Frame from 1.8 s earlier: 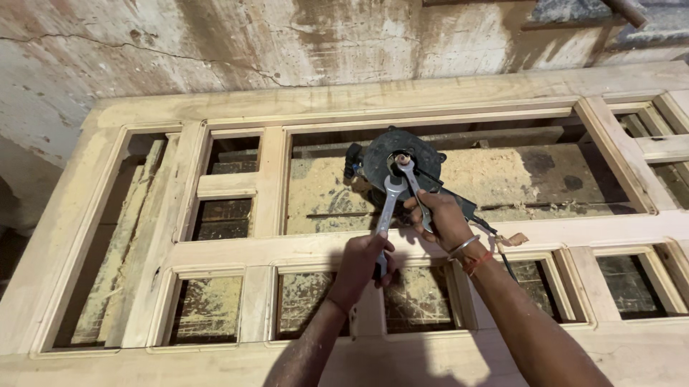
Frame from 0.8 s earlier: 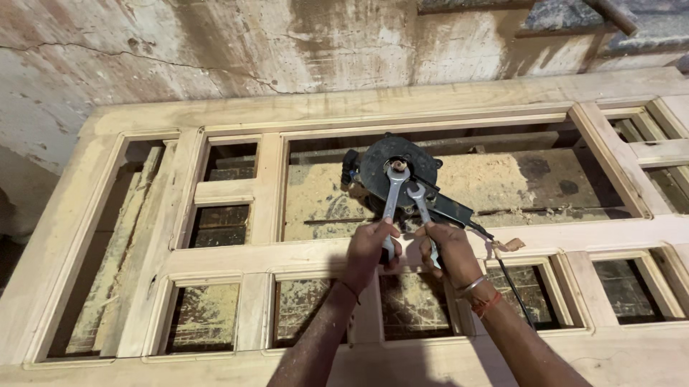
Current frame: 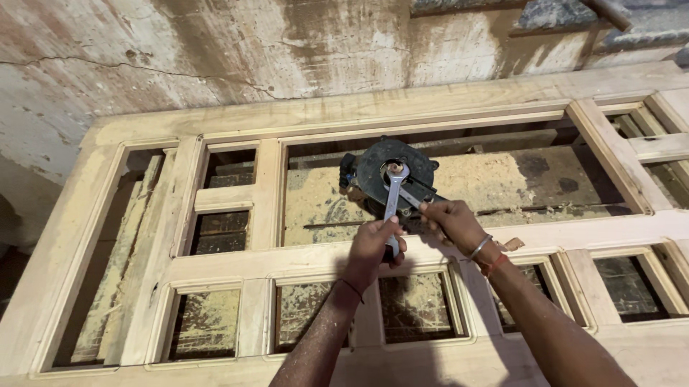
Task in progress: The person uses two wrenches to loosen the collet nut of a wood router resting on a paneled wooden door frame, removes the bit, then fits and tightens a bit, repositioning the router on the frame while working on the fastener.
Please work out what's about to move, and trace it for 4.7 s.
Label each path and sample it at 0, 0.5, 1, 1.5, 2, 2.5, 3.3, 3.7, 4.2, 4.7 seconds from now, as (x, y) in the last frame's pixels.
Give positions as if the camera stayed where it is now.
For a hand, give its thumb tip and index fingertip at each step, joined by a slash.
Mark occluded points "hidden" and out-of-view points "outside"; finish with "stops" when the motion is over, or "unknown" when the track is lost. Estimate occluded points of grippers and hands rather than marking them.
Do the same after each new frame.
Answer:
left hand: (393, 218)/(398, 234) (399, 226)/(398, 243) (402, 226)/(394, 237) (404, 226)/(397, 239) (403, 218)/(393, 236) (400, 217)/(394, 235) (402, 213)/(392, 231) (399, 204)/(391, 227) (395, 202)/(383, 225) (396, 202)/(385, 227)
right hand: (423, 208)/(427, 225) (421, 204)/(429, 227) (422, 208)/(429, 233) (424, 208)/(429, 232) (422, 202)/(427, 224) (421, 200)/(425, 222) (422, 196)/(428, 219) (423, 191)/(429, 214) stops

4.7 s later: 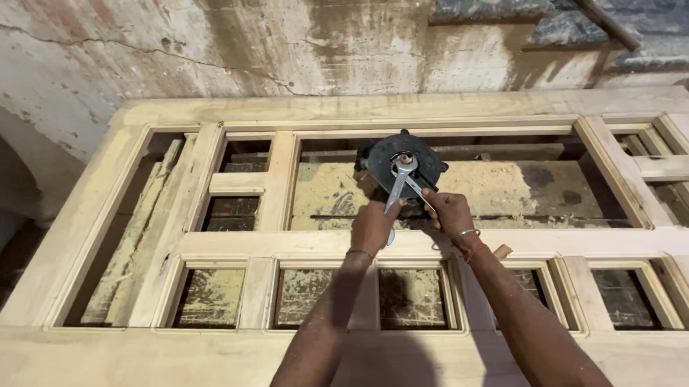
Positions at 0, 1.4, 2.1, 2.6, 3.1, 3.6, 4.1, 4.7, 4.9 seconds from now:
black and blue wood router: (403, 168) (403, 168) (403, 168) (402, 179) (402, 178) (401, 165) (425, 182) (420, 178) (419, 173)
large steel open-end wrench: (393, 198) (362, 287) (368, 284) (369, 292) stops
small steel open-end wrench: (421, 193) (425, 281) (367, 292) (315, 302) (303, 301) (302, 305) (300, 311) (312, 303) (313, 307)
left hand: (401, 200)/(389, 225) (361, 312)/(352, 319) (372, 293)/(388, 303) (323, 298)/(338, 307) (312, 299)/(326, 306) (308, 306)/(323, 314) (308, 308)/(321, 316) (319, 303)/(334, 310) (321, 316)/(330, 310)
right hand: (425, 190)/(429, 212) (434, 296)/(428, 305) (391, 311)/(383, 299) (440, 231)/(445, 225) (422, 232)/(418, 235) (416, 215)/(416, 220) (423, 230)/(425, 239) (406, 216)/(413, 231) (416, 231)/(421, 233)

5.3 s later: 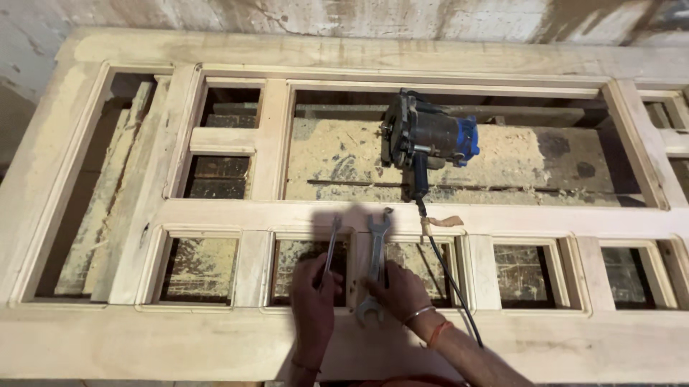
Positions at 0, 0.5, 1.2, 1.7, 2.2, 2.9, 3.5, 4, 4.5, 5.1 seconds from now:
black and blue wood router: (428, 134) (428, 134) (428, 134) (428, 134) (431, 149) (433, 151) (426, 151) stops
large steel open-end wrench: (375, 264) (389, 274) (501, 223) (522, 188) (521, 192) (521, 194) (530, 149) (494, 108) (486, 101) (498, 103)
small steel open-end wrench: (328, 258) (349, 199) (434, 76) (444, 79) (449, 121) (446, 121) (430, 126) stops
left hand: (329, 273)/(328, 256) (341, 184)/(337, 179) (436, 86)/(446, 58) (449, 84)/(453, 63) (452, 119)/(459, 109) (444, 128)/(448, 113) (427, 135)/(420, 135) (424, 138)/(419, 143) (423, 138)/(418, 143) (426, 135)/(413, 143)
right hand: (367, 282)/(386, 276) (398, 286)/(398, 284) (483, 262)/(475, 246) (513, 240)/(506, 223) (534, 241)/(523, 226) (541, 241)/(527, 227) (525, 195)/(519, 184) (481, 163)/(474, 152) (479, 149)/(467, 138) (473, 150)/(469, 147)

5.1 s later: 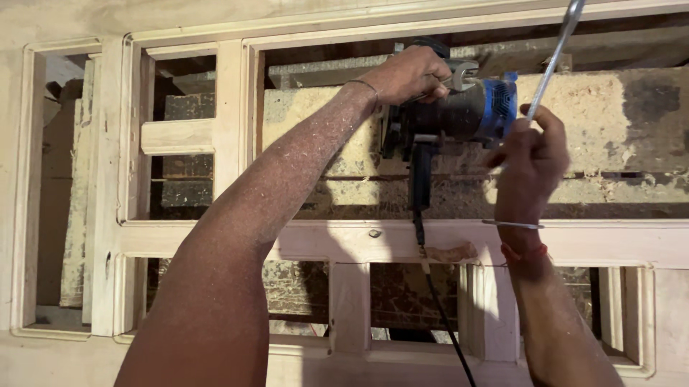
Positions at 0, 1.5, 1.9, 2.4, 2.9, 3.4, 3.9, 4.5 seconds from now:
large steel open-end wrench: (540, 91) (497, 106) (499, 113) (591, 136) (601, 130) (597, 130) (598, 131) (473, 113)
right hand: (511, 121)/(506, 112) (493, 136)/(483, 155) (533, 134)/(519, 143) (566, 119)/(538, 143) (567, 120)/(534, 141) (549, 125)/(517, 145) (544, 120)/(513, 144) (492, 131)/(482, 154)

